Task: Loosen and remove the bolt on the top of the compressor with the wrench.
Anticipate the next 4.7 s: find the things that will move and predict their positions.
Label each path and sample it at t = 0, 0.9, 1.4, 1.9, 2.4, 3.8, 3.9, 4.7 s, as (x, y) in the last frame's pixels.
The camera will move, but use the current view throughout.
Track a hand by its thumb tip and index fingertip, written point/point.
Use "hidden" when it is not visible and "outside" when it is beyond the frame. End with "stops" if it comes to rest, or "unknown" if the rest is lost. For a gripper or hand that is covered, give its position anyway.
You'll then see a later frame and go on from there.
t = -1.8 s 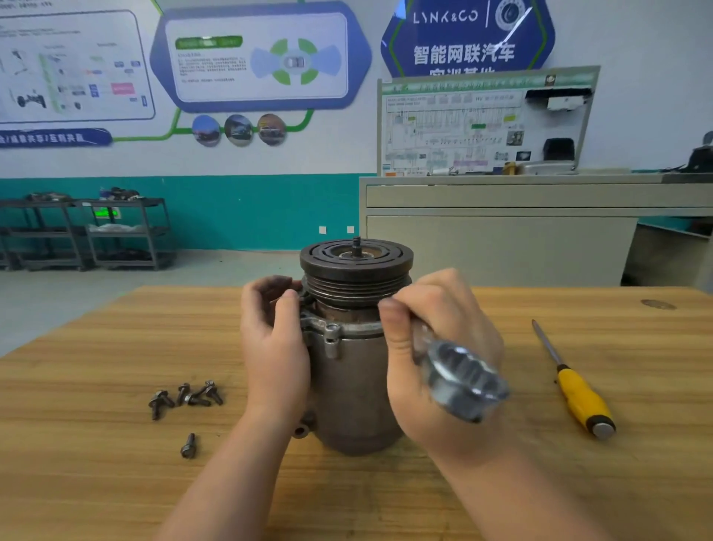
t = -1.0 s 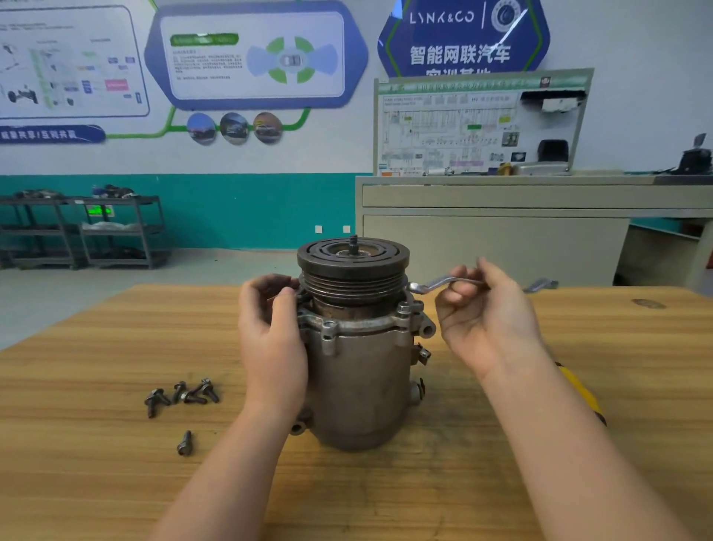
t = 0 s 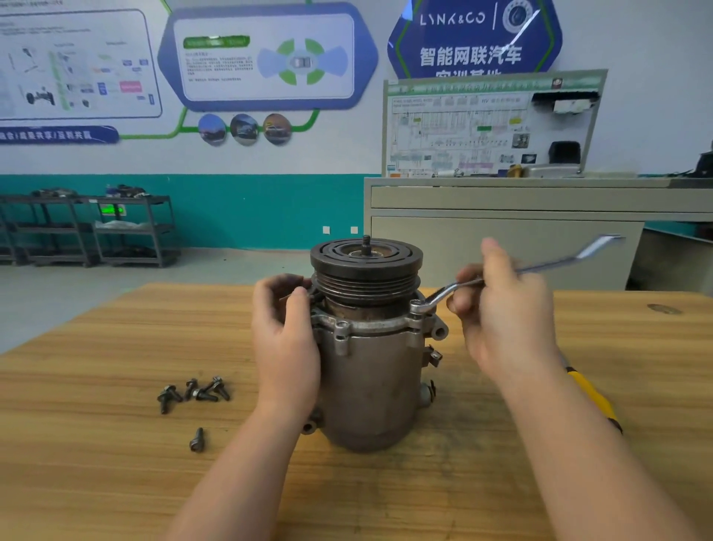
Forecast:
silver offset ring wrench: (513, 272) (472, 316) (483, 272) (536, 255) (537, 306) (509, 278) (534, 272) (538, 309)
right hand: (490, 240)/(474, 258) (433, 284)/(420, 290) (487, 252)/(463, 253) (512, 232)/(502, 253) (535, 273)/(488, 291) (512, 261)/(497, 266) (540, 250)/(514, 260) (508, 272)/(456, 291)

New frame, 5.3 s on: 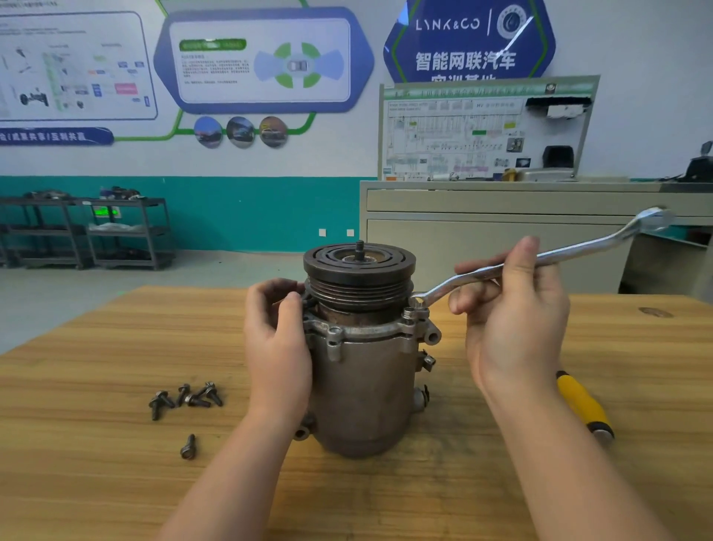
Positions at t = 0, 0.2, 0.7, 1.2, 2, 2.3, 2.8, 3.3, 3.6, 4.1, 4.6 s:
silver offset ring wrench: (529, 261) (537, 266) (530, 317) (530, 266) (520, 278) (516, 272) (473, 335) (482, 270) (516, 334) (474, 357) (469, 360)
right hand: (531, 239)/(499, 259) (521, 235)/(500, 258) (512, 278)/(470, 299) (531, 245)/(502, 262) (519, 255)/(483, 275) (525, 248)/(500, 262) (428, 294)/(415, 307) (492, 253)/(477, 260) (459, 262)/(463, 297) (395, 308)/(410, 305) (402, 313)/(397, 319)

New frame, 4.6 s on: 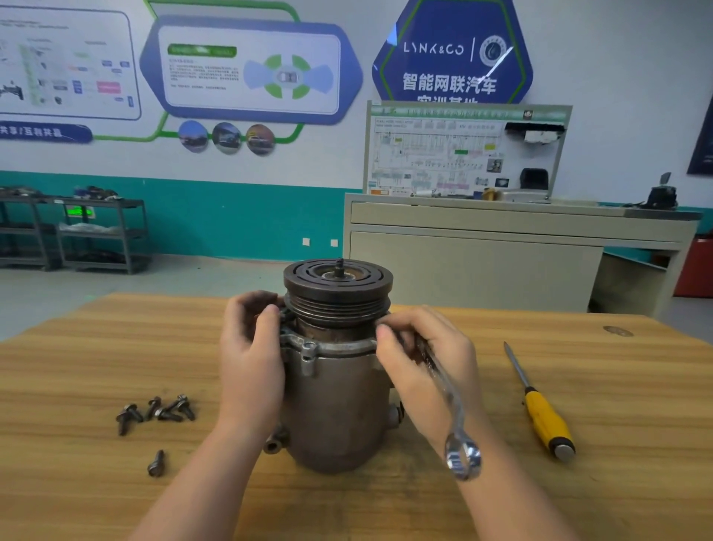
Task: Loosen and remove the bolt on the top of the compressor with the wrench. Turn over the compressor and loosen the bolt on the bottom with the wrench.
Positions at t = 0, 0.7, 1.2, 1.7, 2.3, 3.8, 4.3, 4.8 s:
silver offset ring wrench: (439, 377) (451, 375) (439, 373) (441, 371) (461, 385) (493, 409) stops
grey metal compressor with pulley: (336, 368) (336, 368) (336, 368) (336, 368) (336, 368) (336, 368) (337, 357) (373, 358)
dark steel flange bolt: hidden (382, 330) (383, 329) hidden hidden (116, 423) hidden hidden
left hand: (270, 304)/(279, 294) (269, 305)/(279, 294) (270, 306)/(279, 296) (271, 305)/(279, 297) (395, 342)/(384, 310) (143, 423)/(126, 416) (412, 269)/(354, 269) (417, 347)/(390, 263)
right hand: (377, 330)/(372, 336) (379, 323)/(379, 323) (374, 329)/(379, 334) (370, 322)/(383, 318) (384, 313)/(396, 345) (432, 366)/(379, 423) unknown

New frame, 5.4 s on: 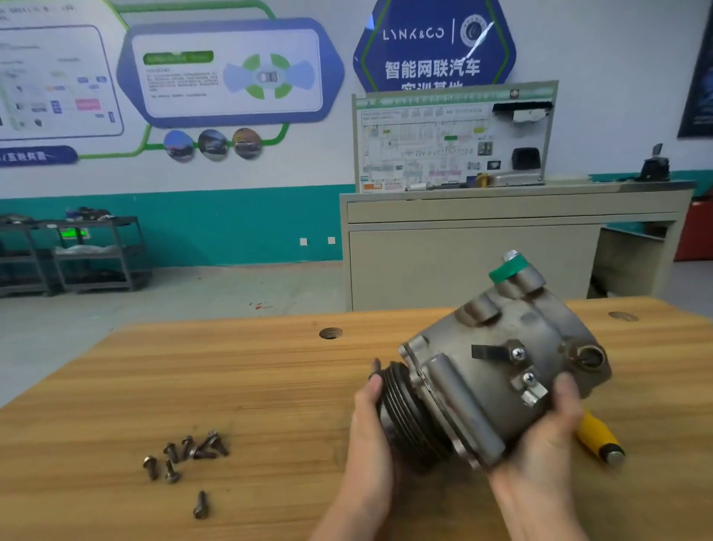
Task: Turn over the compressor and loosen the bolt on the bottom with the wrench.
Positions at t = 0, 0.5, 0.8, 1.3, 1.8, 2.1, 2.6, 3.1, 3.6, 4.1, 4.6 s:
silver offset ring wrench: (516, 427) (516, 427) (516, 427) (516, 427) (532, 386) (611, 381) (696, 307) (634, 366) (605, 321) (431, 263) (395, 252)
grey metal compressor with pulley: (490, 374) (453, 381) (384, 384) (402, 373) (417, 397) (396, 399) (404, 408) (401, 413) (412, 409) (432, 385) (422, 385)
left hand: (391, 376)/(419, 370) (357, 318)/(394, 302) (336, 348)/(344, 342) (372, 332)/(371, 335) (318, 303)/(345, 277) (364, 311)/(379, 284) (394, 319)/(389, 283) (475, 354)/(388, 292) (485, 378)/(421, 297) (501, 367)/(458, 305) (453, 390)/(389, 257)
right hand: (549, 364)/(499, 338) (460, 391)/(493, 345) (370, 396)/(427, 329) (469, 368)/(498, 386) (523, 359)/(518, 372) (501, 311)/(510, 366) (468, 258)/(546, 336) (472, 309)/(533, 360) (480, 290)/(521, 335) (394, 270)/(409, 271) (353, 258)/(383, 283)

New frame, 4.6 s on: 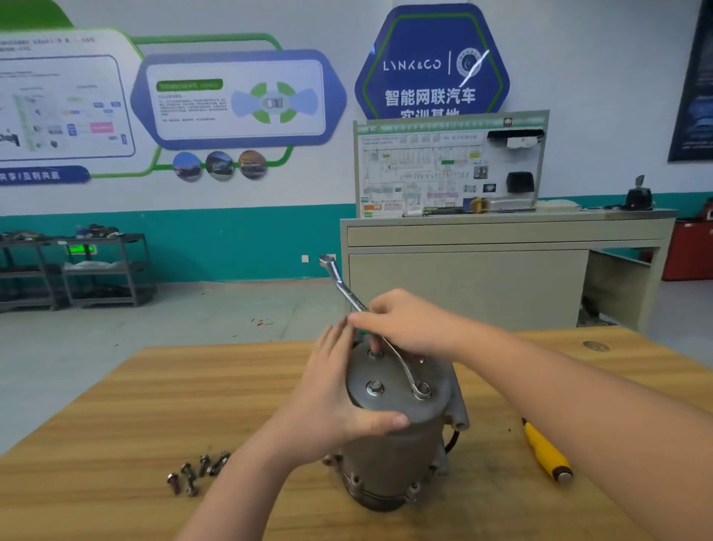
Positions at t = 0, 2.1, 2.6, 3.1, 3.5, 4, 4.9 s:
silver offset ring wrench: (373, 326) hidden (490, 343) (554, 376) (527, 425) (528, 437) (552, 379)

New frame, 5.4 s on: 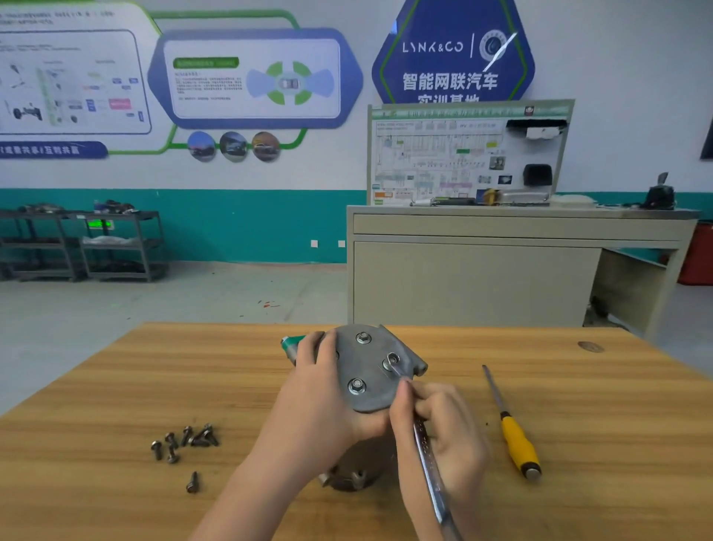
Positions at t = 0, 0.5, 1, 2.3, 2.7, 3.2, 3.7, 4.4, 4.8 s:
silver offset ring wrench: (424, 452) (494, 408) (432, 300) (434, 322) (462, 291) (486, 420) (416, 434) (385, 308) (324, 348)
left hand: (407, 405)/(342, 318) (403, 424)/(350, 318) (401, 422)/(358, 312) (395, 423)/(367, 317) (394, 420)/(363, 316) (400, 422)/(350, 322) (408, 384)/(338, 321) (410, 412)/(376, 317) (377, 395)/(376, 362)
right hand: (401, 384)/(404, 421) (462, 360)/(446, 380) (421, 267)/(425, 292) (427, 291)/(431, 314) (453, 262)/(457, 278) (466, 360)/(447, 395) (407, 524)/outside (363, 302)/(381, 313) (320, 348)/(329, 345)

